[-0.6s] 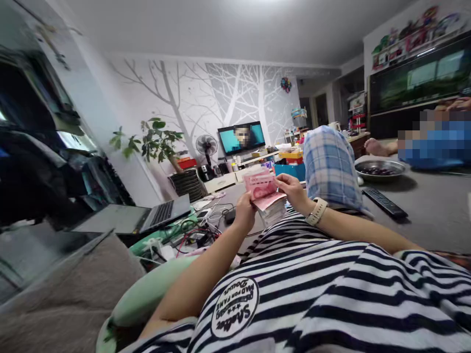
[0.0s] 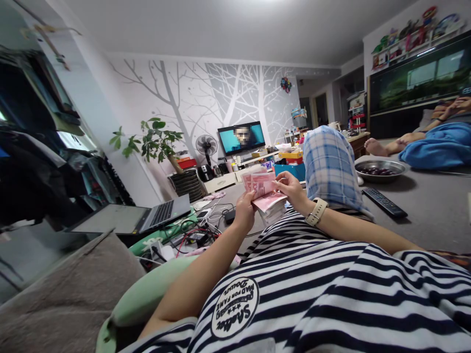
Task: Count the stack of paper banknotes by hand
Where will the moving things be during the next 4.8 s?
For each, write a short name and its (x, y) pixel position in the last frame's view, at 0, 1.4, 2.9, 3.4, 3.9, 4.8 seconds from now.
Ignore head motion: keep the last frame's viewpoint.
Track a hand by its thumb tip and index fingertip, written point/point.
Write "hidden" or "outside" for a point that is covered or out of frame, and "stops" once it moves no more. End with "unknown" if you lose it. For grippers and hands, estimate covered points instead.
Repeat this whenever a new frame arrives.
stack of pink banknotes: (266, 196) (266, 196) (277, 198) (274, 192) (266, 194) (273, 195)
left hand: (256, 190)/(258, 189) (252, 191)/(255, 193) (265, 194)/(267, 195) (264, 191)/(265, 192) (254, 189)/(256, 189) (265, 193)/(265, 191)
right hand: (271, 182)/(277, 181) (272, 180)/(275, 184) (284, 184)/(286, 187) (278, 180)/(282, 180) (272, 181)/(275, 184) (277, 180)/(282, 185)

